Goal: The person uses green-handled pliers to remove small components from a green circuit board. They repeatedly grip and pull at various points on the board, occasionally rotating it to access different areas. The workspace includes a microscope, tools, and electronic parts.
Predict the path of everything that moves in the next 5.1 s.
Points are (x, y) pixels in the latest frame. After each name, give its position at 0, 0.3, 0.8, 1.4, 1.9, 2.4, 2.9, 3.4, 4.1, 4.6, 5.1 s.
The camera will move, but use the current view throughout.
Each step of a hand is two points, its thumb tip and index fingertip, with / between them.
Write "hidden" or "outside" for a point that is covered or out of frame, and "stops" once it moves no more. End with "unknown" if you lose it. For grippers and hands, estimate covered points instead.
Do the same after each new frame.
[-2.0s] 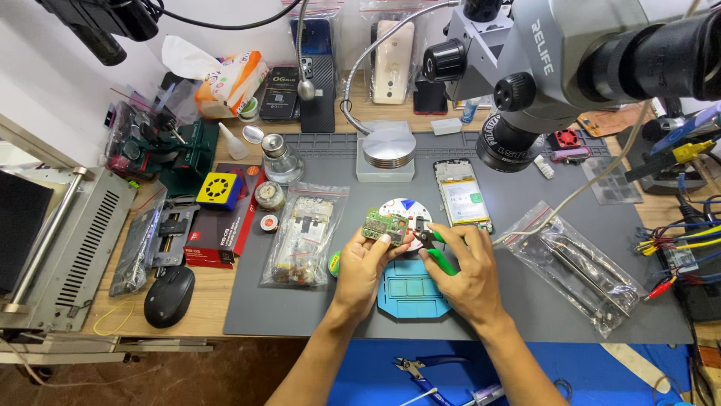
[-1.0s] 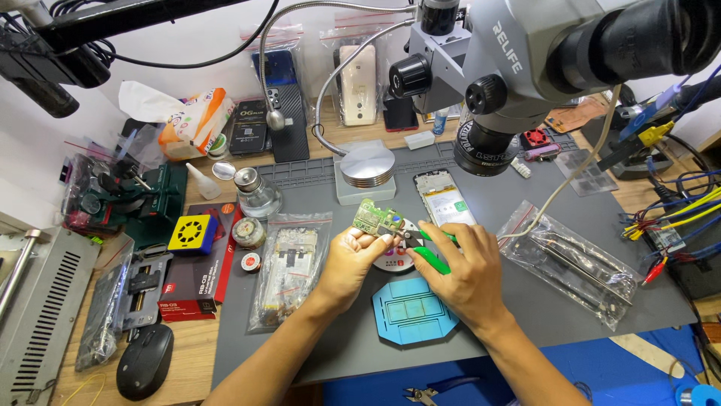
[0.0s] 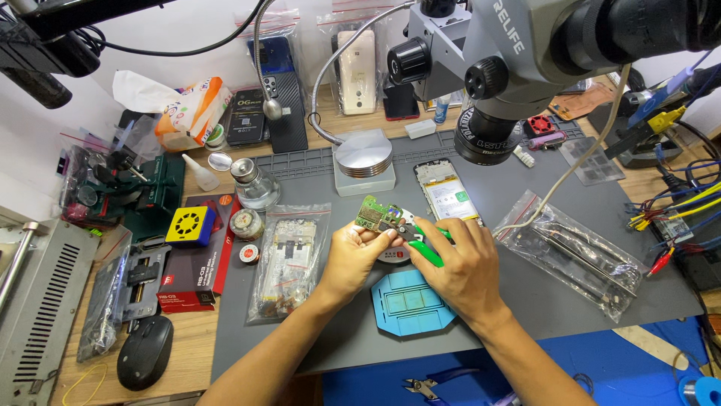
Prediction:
green circuit board: (380, 215) (379, 216) (379, 217) (379, 215) (357, 204) (357, 205) (359, 211) stops
green-handled pliers: (420, 239) (419, 239) (420, 240) (419, 237) (397, 220) (397, 222) (401, 228) stops
left hand: (398, 233)/(396, 219) (397, 232)/(395, 219) (395, 233)/(395, 219) (392, 231)/(394, 218) (372, 216)/(374, 209) (373, 216)/(373, 210) (373, 223)/(375, 218) stops
right hand: (406, 245)/(419, 221) (405, 245)/(417, 221) (405, 245)/(418, 223) (405, 243)/(419, 221) (387, 228)/(398, 203) (388, 227)/(397, 204) (390, 233)/(400, 211) stops

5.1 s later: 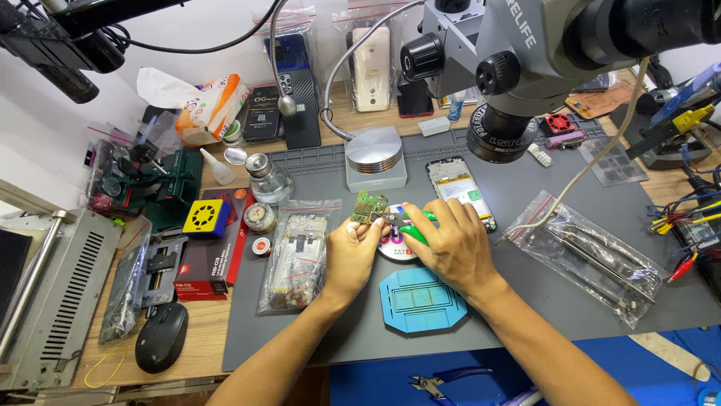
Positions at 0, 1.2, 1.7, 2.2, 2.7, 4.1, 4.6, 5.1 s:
left hand: (382, 222)/(381, 217) (380, 223)/(381, 218) (382, 220)/(384, 218) (378, 222)/(380, 220) (380, 223)/(383, 221) (366, 207)/(380, 190) (364, 203)/(387, 194) (346, 198)/(378, 185)

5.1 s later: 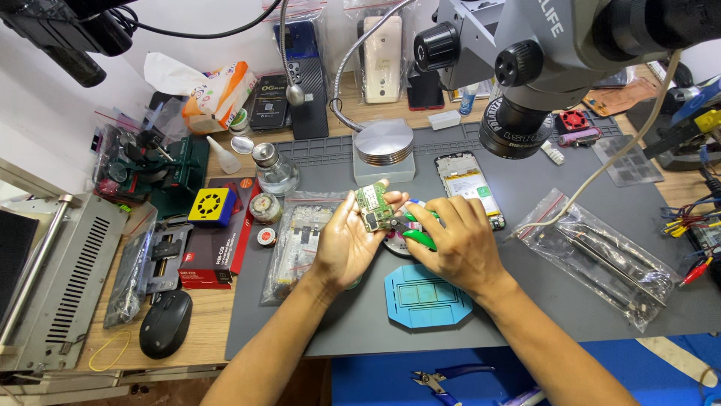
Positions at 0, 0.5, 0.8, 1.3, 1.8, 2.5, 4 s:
left hand: (353, 191)/(386, 179) (351, 194)/(383, 178) (354, 196)/(384, 177) (356, 203)/(387, 179) stops
right hand: (400, 233)/(411, 207) (396, 236)/(408, 208) (394, 235)/(411, 209) (392, 239)/(417, 218) (393, 240)/(419, 221) (393, 243)/(418, 225) (389, 242)/(418, 229)

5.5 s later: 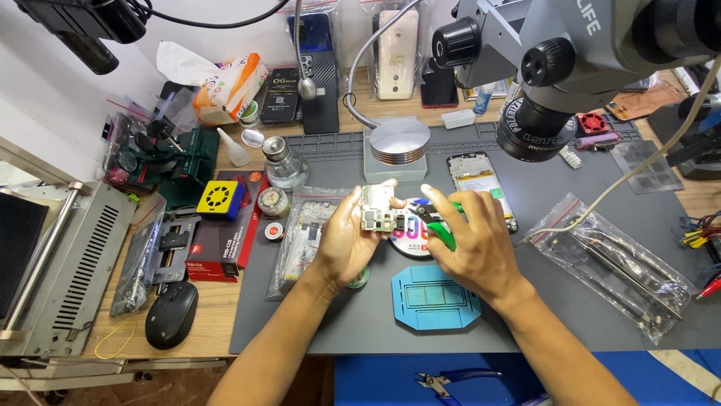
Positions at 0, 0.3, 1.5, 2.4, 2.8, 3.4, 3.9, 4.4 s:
green circuit board: (379, 209) (382, 211) (382, 211) (355, 201) (366, 201) (385, 209) (396, 186) (399, 188)
green-handled pliers: (436, 223) (421, 234) (405, 240) (384, 226) (391, 225) (404, 231) (415, 214) (413, 216)
left hand: (359, 188)/(391, 181) (369, 194)/(395, 178) (369, 200)/(392, 181) (337, 193)/(361, 168) (348, 193)/(373, 171) (377, 195)/(401, 185) (379, 196)/(384, 178) (377, 199)/(383, 177)
right hand: (433, 229)/(429, 191) (415, 240)/(417, 208) (398, 247)/(416, 223) (376, 236)/(399, 221) (385, 234)/(406, 216) (401, 243)/(418, 230) (405, 229)/(420, 218) (401, 236)/(409, 207)

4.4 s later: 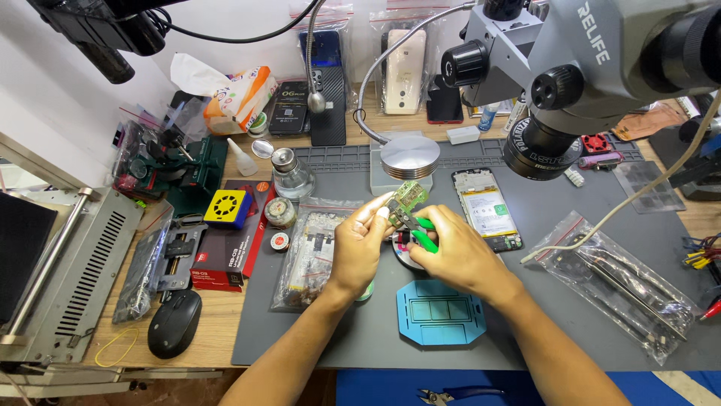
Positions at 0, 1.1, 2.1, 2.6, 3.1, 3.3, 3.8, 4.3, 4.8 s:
right hand: (407, 249)/(415, 221) (416, 228)/(425, 197) (422, 232)/(424, 229) (419, 235)/(427, 220) (410, 230)/(428, 201) (411, 229)/(428, 204) (415, 228)/(430, 201) (414, 228)/(429, 202) (411, 227)/(432, 207)

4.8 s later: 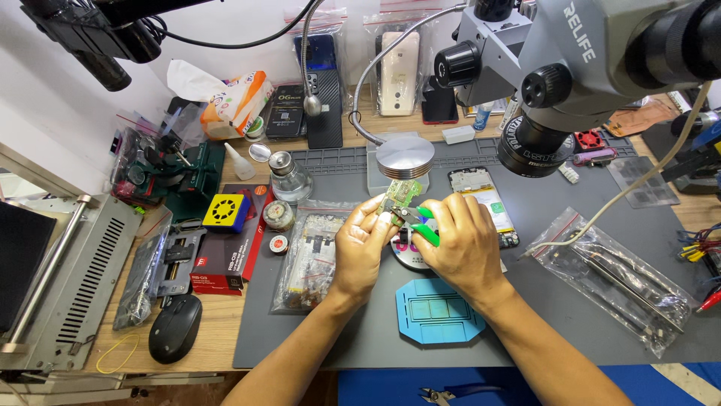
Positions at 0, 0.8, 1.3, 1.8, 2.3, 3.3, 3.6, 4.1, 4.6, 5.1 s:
right hand: (408, 226)/(428, 206) (419, 233)/(423, 234) (422, 235)/(426, 226) (417, 229)/(424, 204) (417, 233)/(426, 206) (409, 236)/(429, 216) (411, 238)/(430, 218) (411, 240)/(431, 223) (406, 241)/(429, 230) (405, 242)/(426, 233)

